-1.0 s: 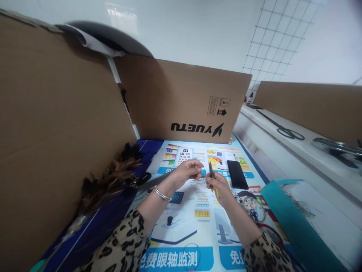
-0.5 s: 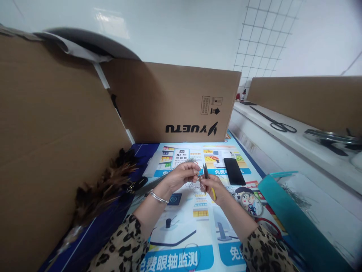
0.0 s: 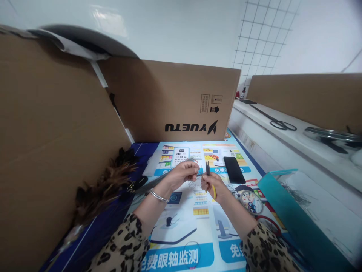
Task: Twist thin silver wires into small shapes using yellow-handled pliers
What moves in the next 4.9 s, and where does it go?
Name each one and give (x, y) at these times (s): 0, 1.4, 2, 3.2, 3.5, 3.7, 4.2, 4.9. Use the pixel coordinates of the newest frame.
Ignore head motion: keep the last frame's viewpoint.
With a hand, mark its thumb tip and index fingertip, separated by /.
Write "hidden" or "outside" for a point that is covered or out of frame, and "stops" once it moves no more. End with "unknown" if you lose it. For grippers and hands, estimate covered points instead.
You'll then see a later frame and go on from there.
thin silver wires: (195, 169) (196, 174) (197, 176) (194, 186) stops
left hand: (198, 170)/(198, 170) (199, 169)/(197, 171) (199, 169)/(199, 173) (190, 184)/(191, 186) (188, 183)/(188, 186) (188, 183)/(188, 185) (186, 182)/(188, 183) (185, 182)/(188, 181)

